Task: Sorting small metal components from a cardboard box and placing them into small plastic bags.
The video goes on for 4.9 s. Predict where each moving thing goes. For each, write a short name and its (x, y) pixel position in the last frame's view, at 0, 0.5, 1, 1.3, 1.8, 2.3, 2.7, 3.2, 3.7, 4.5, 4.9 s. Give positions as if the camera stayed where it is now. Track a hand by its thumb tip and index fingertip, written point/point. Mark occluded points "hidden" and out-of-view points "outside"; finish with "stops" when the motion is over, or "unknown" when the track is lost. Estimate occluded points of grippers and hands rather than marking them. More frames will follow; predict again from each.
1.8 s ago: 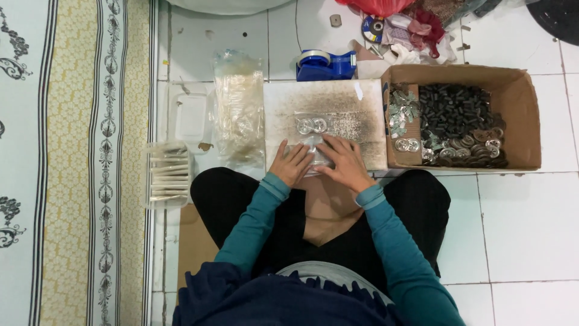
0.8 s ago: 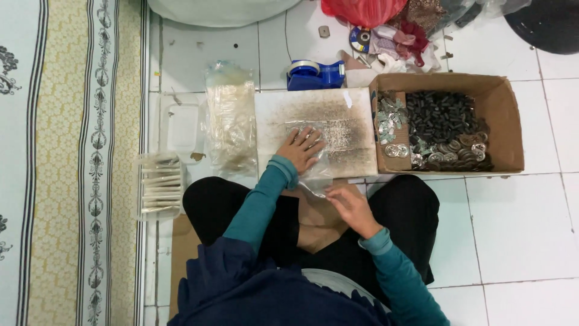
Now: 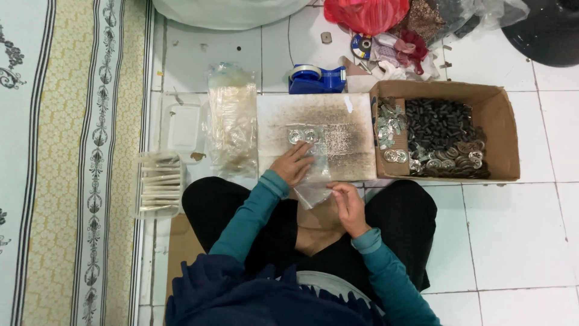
clear plastic bag of metal discs: (309, 163) (304, 154) stops
left hand: (309, 166)/(315, 158) (308, 176)/(293, 153) (291, 158)/(290, 161) (298, 164)/(294, 147) (311, 185)/(304, 158) (307, 185)/(306, 169) (305, 175)/(300, 166) (291, 162)/(294, 157) (302, 172)/(302, 162) (293, 165)/(288, 167) (289, 166)/(295, 162)
right hand: (335, 192)/(333, 188) (322, 147)/(323, 140) (314, 148)/(318, 142) (313, 149)/(318, 143) (315, 149)/(322, 144) (309, 190)/(312, 166) (319, 169)/(319, 164) (316, 157)/(318, 154) (317, 167)/(320, 159) (320, 162)/(324, 162) (322, 163)/(318, 161)

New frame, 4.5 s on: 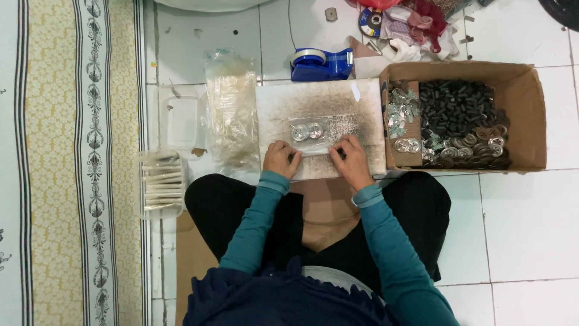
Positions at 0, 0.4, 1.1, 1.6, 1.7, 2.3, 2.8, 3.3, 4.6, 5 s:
left hand: (300, 152)/(295, 154) (296, 153)/(302, 149) (300, 147)/(296, 148) (299, 142)/(303, 142) (300, 143)/(303, 142) (300, 141)/(294, 142) (299, 141)/(294, 134) (301, 140)/(317, 137) stops
right hand: (329, 149)/(334, 149) (331, 150)/(327, 148) (330, 143)/(331, 144) (328, 143)/(328, 139) (328, 144)/(327, 140) (328, 139)/(328, 137) (330, 135)/(333, 137) (332, 133)/(333, 134) (343, 50)/(342, 51) (350, 52)/(346, 37)

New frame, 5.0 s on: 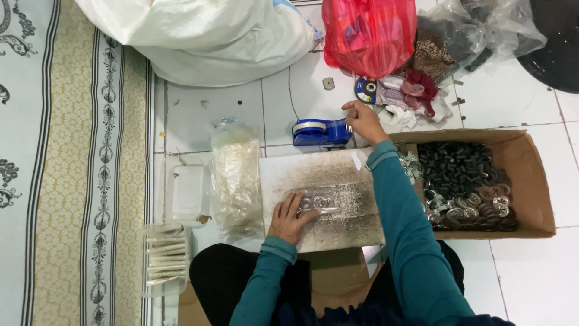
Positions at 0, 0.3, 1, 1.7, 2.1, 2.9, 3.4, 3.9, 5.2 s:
clear plastic bag of metal discs: (318, 203) (318, 201) (317, 199) (316, 200) (314, 199) (295, 204) (293, 204) (305, 202) (277, 231)
piece of clear tape: (348, 119) (349, 118) (354, 118) (359, 120) (346, 146) (305, 195) hidden hidden hidden
left hand: (304, 210)/(318, 208) (304, 210)/(318, 208) (303, 209)/(318, 208) (304, 210)/(318, 207) (305, 207)/(316, 204) (307, 207)/(307, 205) (307, 206)/(306, 206) (305, 207)/(309, 205) (284, 201)/(278, 200)
right hand: (348, 122)/(343, 109) (349, 122)/(352, 109) (359, 124)/(364, 112) (361, 120)/(373, 106) (343, 153)/(353, 127) (316, 200)/(302, 186) (318, 197)/(299, 174) (323, 205)/(321, 158) (296, 215)/(298, 212)

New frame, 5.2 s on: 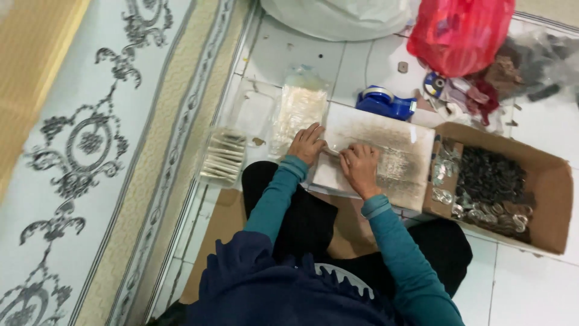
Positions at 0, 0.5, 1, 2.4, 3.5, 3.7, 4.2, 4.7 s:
clear plastic bag of metal discs: (331, 151) (248, 143) (232, 136) (227, 137) stops
left hand: (327, 145)/(322, 142) (252, 134)/(249, 132) (234, 141)/(233, 139) (234, 151)/(233, 147) (364, 146)/(362, 138) (396, 161)/(393, 153) (397, 198)/(398, 196) (396, 198)/(399, 193)
right hand: (340, 153)/(342, 152) (263, 144)/(266, 143) (247, 147)/(250, 146) (242, 153)/(247, 148) (378, 145)/(381, 140) (417, 164)/(418, 160) (429, 202)/(428, 194) (423, 206)/(422, 195)

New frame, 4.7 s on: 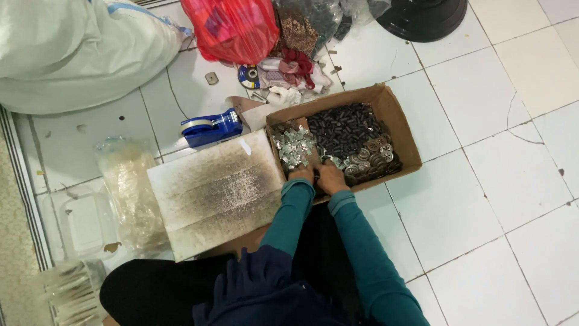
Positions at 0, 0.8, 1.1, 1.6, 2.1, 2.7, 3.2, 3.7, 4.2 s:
left hand: (306, 177)/(306, 170) (349, 182)/(346, 165) (349, 183)/(347, 169) (340, 171)/(338, 168) (306, 162)/(304, 162) (313, 176)/(314, 178) (302, 169)/(302, 170) (300, 166)/(301, 165) (308, 166)/(306, 164)
right hand: (321, 177)/(316, 167) (363, 173)/(361, 161) (366, 175)/(361, 163) (357, 169)/(354, 159) (323, 174)/(317, 170) (338, 175)/(333, 168) (323, 176)/(327, 169) (328, 173)/(323, 163) (325, 167)/(323, 160)

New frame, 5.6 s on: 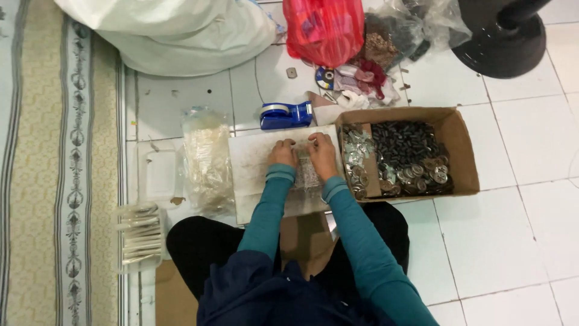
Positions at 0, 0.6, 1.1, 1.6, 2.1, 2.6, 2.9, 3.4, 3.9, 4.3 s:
round silver metal disc: hidden hidden (372, 157) (294, 148) (286, 154) (297, 162) stops
round silver metal disc: hidden hidden hidden hidden hidden hidden hidden (361, 171) (361, 158) (296, 162)
left hand: (293, 149)/(292, 143) (348, 181)/(349, 179) (361, 166)/(362, 158) (293, 150)/(292, 138) (285, 152)/(283, 144) (353, 163)/(359, 157) (352, 179)/(350, 176) (348, 169)/(346, 172) (354, 161)/(357, 153) (294, 164)/(292, 159)
right hand: (306, 145)/(310, 139) (365, 176)/(365, 167) (372, 167)/(368, 161) (297, 152)/(299, 147) (287, 154)/(292, 148) (362, 155)/(364, 153) (367, 179)/(368, 174) (367, 174)/(362, 171) (364, 162)/(364, 157) (301, 160)/(302, 159)

